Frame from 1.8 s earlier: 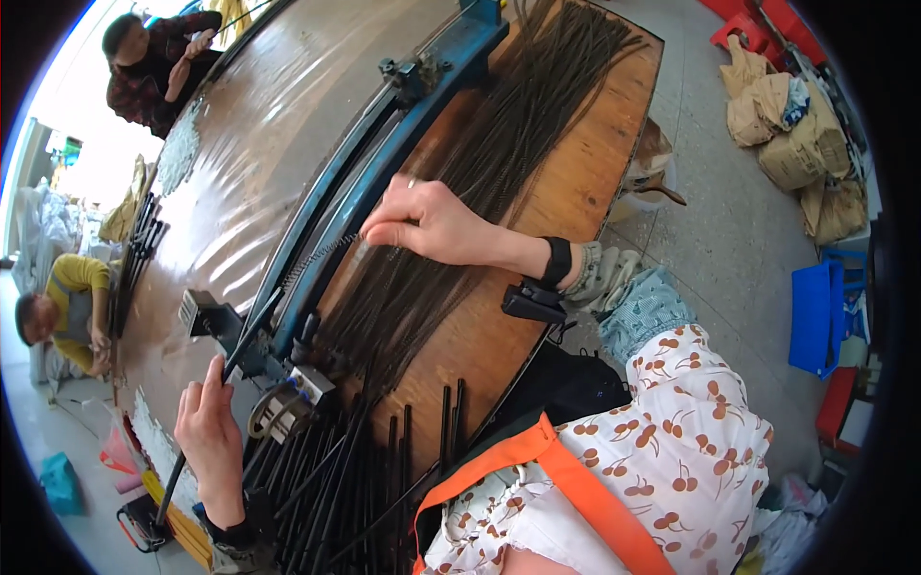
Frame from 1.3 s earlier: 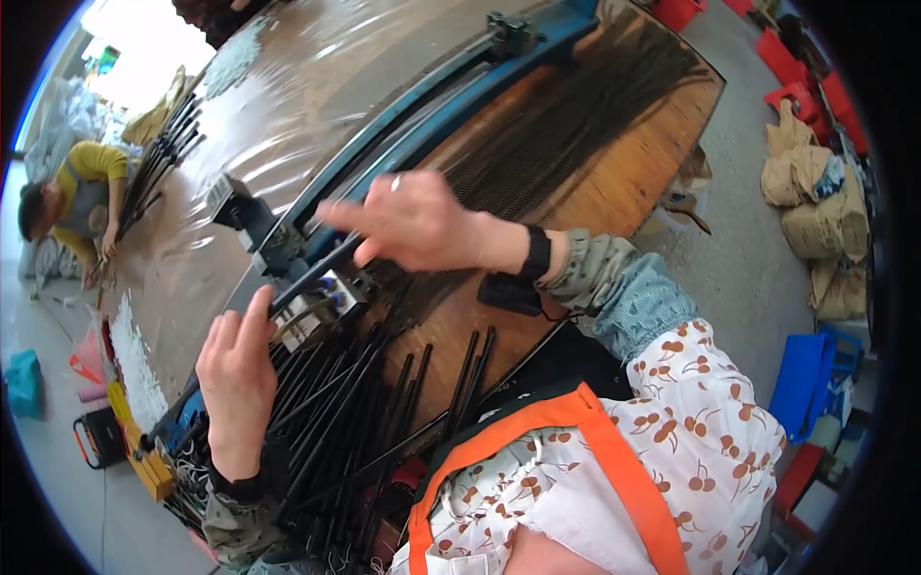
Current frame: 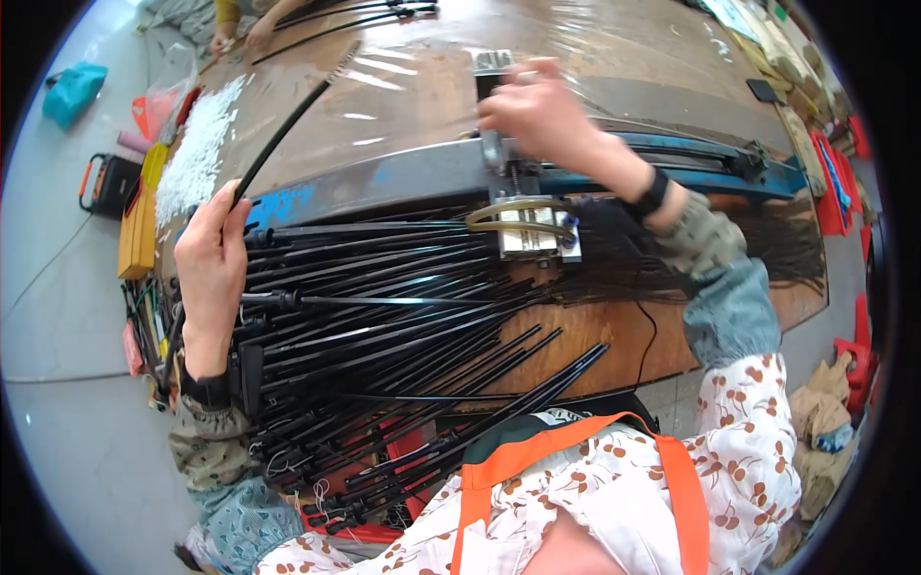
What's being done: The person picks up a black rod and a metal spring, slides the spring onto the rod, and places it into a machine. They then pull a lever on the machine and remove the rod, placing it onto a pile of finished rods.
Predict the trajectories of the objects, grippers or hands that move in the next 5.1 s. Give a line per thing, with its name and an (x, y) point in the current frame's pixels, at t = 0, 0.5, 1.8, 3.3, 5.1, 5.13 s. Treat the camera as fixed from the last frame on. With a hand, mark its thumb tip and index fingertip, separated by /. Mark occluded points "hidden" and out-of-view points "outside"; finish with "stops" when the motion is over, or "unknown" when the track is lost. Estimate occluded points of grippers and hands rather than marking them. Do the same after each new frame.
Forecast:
black rod: (223, 213) (373, 150) (366, 173) (323, 131) stops
black rod: hidden hidden hidden (457, 408) (410, 163) (401, 140)
long metal spring: (446, 14) (632, 133) (547, 141) hidden hidden hidden
long metal spring: hidden hidden hidden (673, 262) (602, 162) (590, 130)
left hand: (241, 204)/(234, 180) (451, 144)/(430, 142) (440, 153)/(423, 160) (504, 380)/(510, 366) (393, 154)/(413, 129) (369, 141)/(386, 111)
right hand: (491, 120)/(490, 117) (718, 143)/(718, 138) (600, 227)/(600, 211) (573, 258)/(572, 249) (673, 202)/(678, 189) (669, 199)/(672, 186)

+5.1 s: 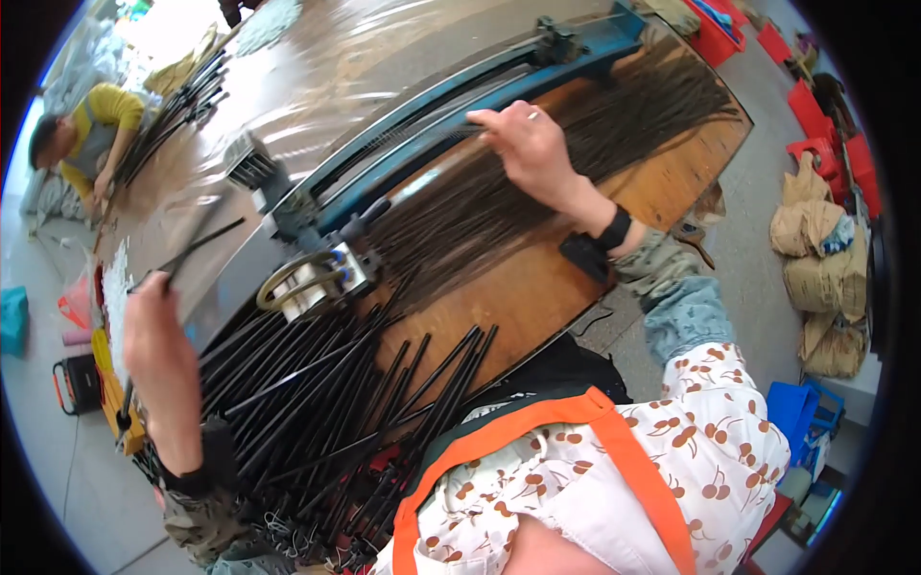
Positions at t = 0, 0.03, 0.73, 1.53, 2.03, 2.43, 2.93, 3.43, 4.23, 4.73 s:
black rod: (150, 316) (137, 304) (122, 450) (171, 322) (178, 313) (182, 303) (180, 292) (181, 261) stops
black rod: hidden hidden hidden hidden hidden hidden hidden hidden (262, 355) (137, 326)
long metal spring: (381, 144) (353, 122) (175, 120) (432, 94) (391, 119) (312, 181) hidden hidden hidden hidden
long metal spring: hidden hidden hidden hidden hidden hidden hidden hidden (538, 187) (377, 143)
left hand: (164, 295)/(161, 270) (144, 299)/(136, 272) (146, 397)/(129, 378) (261, 227)/(253, 237) (266, 226)/(257, 233) (260, 231)/(253, 240) (240, 227)/(233, 226) (313, 387)/(303, 353) (303, 332)/(297, 309) (165, 313)/(155, 286)
right hand: (481, 133)/(473, 116) (475, 132)/(467, 117) (261, 231)/(264, 221) (516, 50)/(519, 46) (467, 109)/(452, 93) (432, 199)/(414, 180) (409, 257)/(400, 233) (390, 313)/(389, 293) (419, 264)/(423, 249) (480, 140)/(466, 123)

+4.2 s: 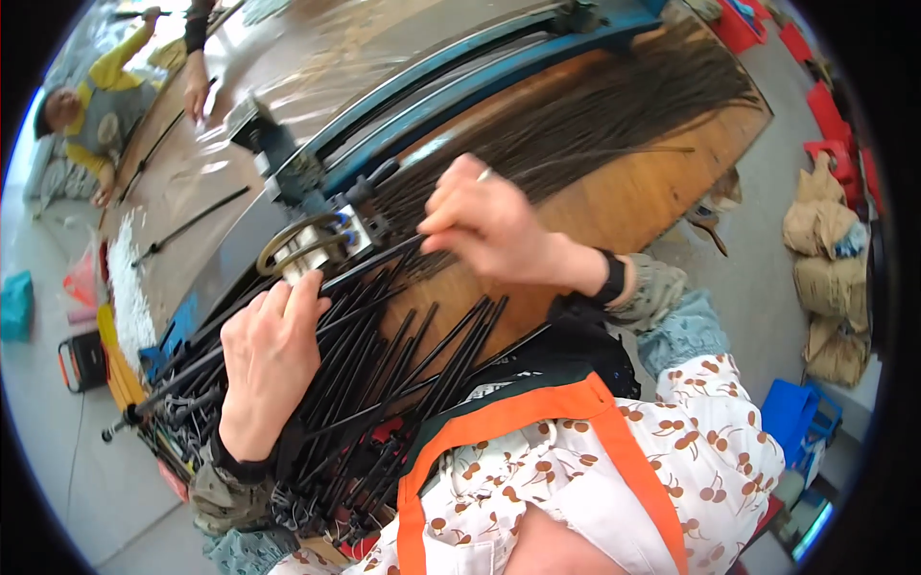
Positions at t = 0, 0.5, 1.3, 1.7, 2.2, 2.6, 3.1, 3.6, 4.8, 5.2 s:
black rod: (266, 325) (140, 297) (139, 378) (173, 303) (195, 274) (200, 262) (217, 253) (174, 238) (174, 238) hidden
black rod: hidden hidden hidden hidden hidden hidden hidden hidden (238, 225) (79, 326)
long metal spring: (554, 161) (389, 112) (173, 126) (392, 73) (433, 65) (374, 96) (327, 144) hidden hidden hidden
long metal spring: hidden hidden hidden hidden hidden hidden hidden (551, 177) (517, 129) (309, 40)
black machine lever: (381, 174) (381, 174) (381, 174) (381, 174) (381, 174) (381, 174) (371, 187) (362, 178) stops
left hand: (309, 302)/(304, 279) (169, 284)/(159, 257) (141, 359)/(131, 351) (201, 270)/(197, 265) (255, 203)/(253, 213) (257, 204)/(255, 208) (254, 209)/(248, 221) (211, 241)/(206, 228) (250, 251)/(258, 212) (93, 305)/(82, 283)
right hand: (430, 234)/(434, 219) (496, 112)/(481, 94) (250, 205)/(250, 200) (487, 26)/(481, 21) (518, 20)/(519, 16) (469, 91)/(442, 76) (410, 182)/(395, 168) (436, 281)/(425, 273) (391, 166)/(374, 133) (337, 126)/(331, 120)

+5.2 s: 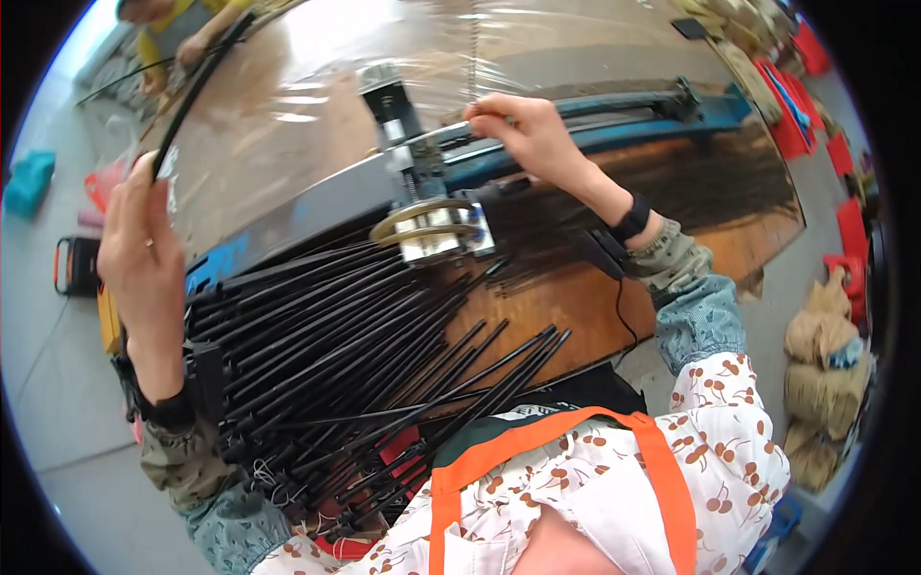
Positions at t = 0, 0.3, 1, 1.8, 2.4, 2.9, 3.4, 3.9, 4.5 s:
black rod: (144, 201) (168, 284) (309, 183) (294, 207) (256, 180) (247, 164) (238, 147) (231, 131) (231, 131)
black rod: hidden hidden hidden hidden hidden (403, 423) (399, 393) (387, 349) (466, 131)
long metal spring: (472, 36) (335, 13) (566, 96) (463, 127) hidden hidden hidden hidden hidden
long metal spring: hidden hidden hidden hidden hidden hidden (650, 259) (693, 245) (670, 163)
left hand: (152, 192)/(149, 162) (159, 280)/(153, 253) (363, 162)/(349, 165) (353, 167)/(340, 176) (326, 156)/(320, 154) (481, 375)/(471, 377) (447, 365)/(448, 350) (450, 337)/(450, 321) (474, 144)/(501, 120)
right hand: (478, 126)/(473, 118) (371, 158)/(375, 148) (651, 90)/(651, 86) (561, 181)/(556, 159) (532, 237)/(536, 217) (523, 298)/(498, 289) (542, 285)/(524, 274) (543, 298)/(513, 283) (629, 144)/(639, 122)

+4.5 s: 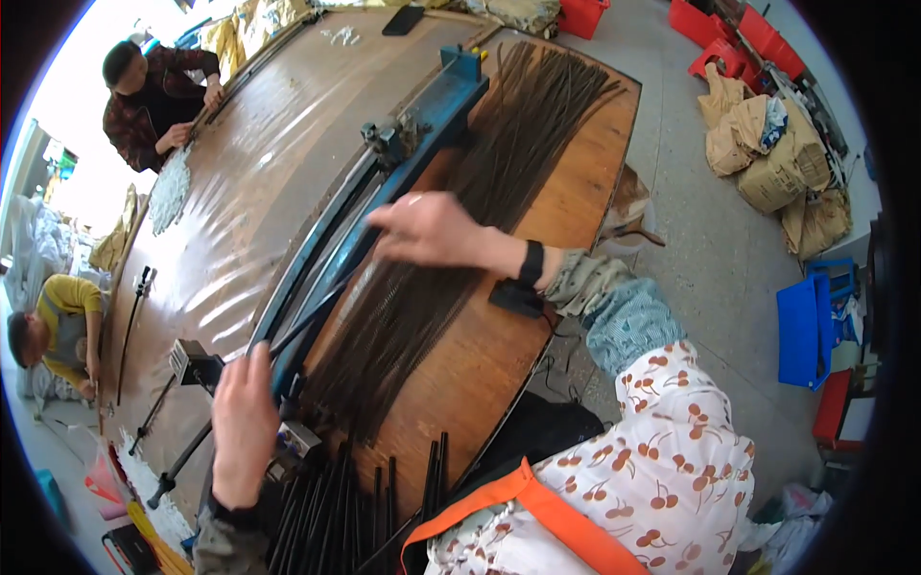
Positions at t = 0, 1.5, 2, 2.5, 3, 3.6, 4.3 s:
black rod: (245, 377) (239, 494) (163, 531) (185, 568) (194, 554) (202, 469) (207, 459)
long metal spring: (439, 208) (366, 316) (258, 291) (153, 294) (213, 353) (312, 237) (248, 353)
left hand: (258, 377)/(259, 345) (261, 485)/(251, 468) (163, 512)/(150, 500) (181, 560)/(171, 554) (193, 534)/(183, 528) (222, 418)/(223, 423) (222, 414)/(222, 423)
right hand: (388, 233)/(381, 204) (325, 414)/(314, 402) (344, 284)/(326, 275) (214, 406)/(216, 395) (258, 303)/(256, 304) (363, 164)/(365, 157) (337, 338)/(312, 326)

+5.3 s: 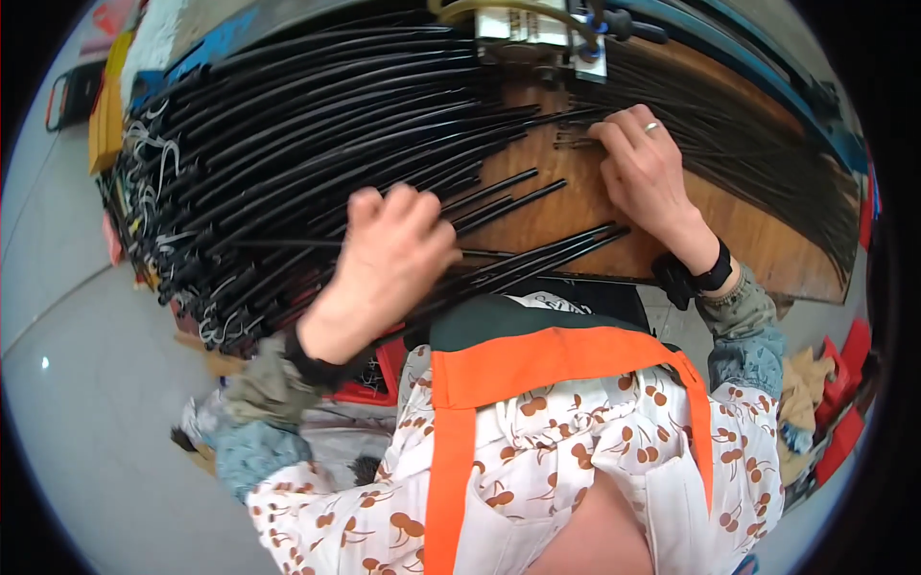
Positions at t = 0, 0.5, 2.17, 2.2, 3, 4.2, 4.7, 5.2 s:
black rod: hidden hidden hidden hidden (431, 122) outside outside (135, 66)
long metal spring: hidden hidden (718, 147) (719, 147) (759, 194) (808, 159) outside hidden
left hand: (441, 234)/(439, 221) (457, 208)/(448, 203) (438, 123)/(440, 111) (438, 123)/(439, 112) (482, 124)/(521, 91) outside outside (150, 44)/(144, 28)
right hand: (621, 155)/(600, 133) (592, 171)/(583, 150) (586, 106)/(583, 108) (586, 107)/(584, 109) (604, 139)/(623, 100) (755, 110)/(761, 104) (739, 63)/(749, 48) outside

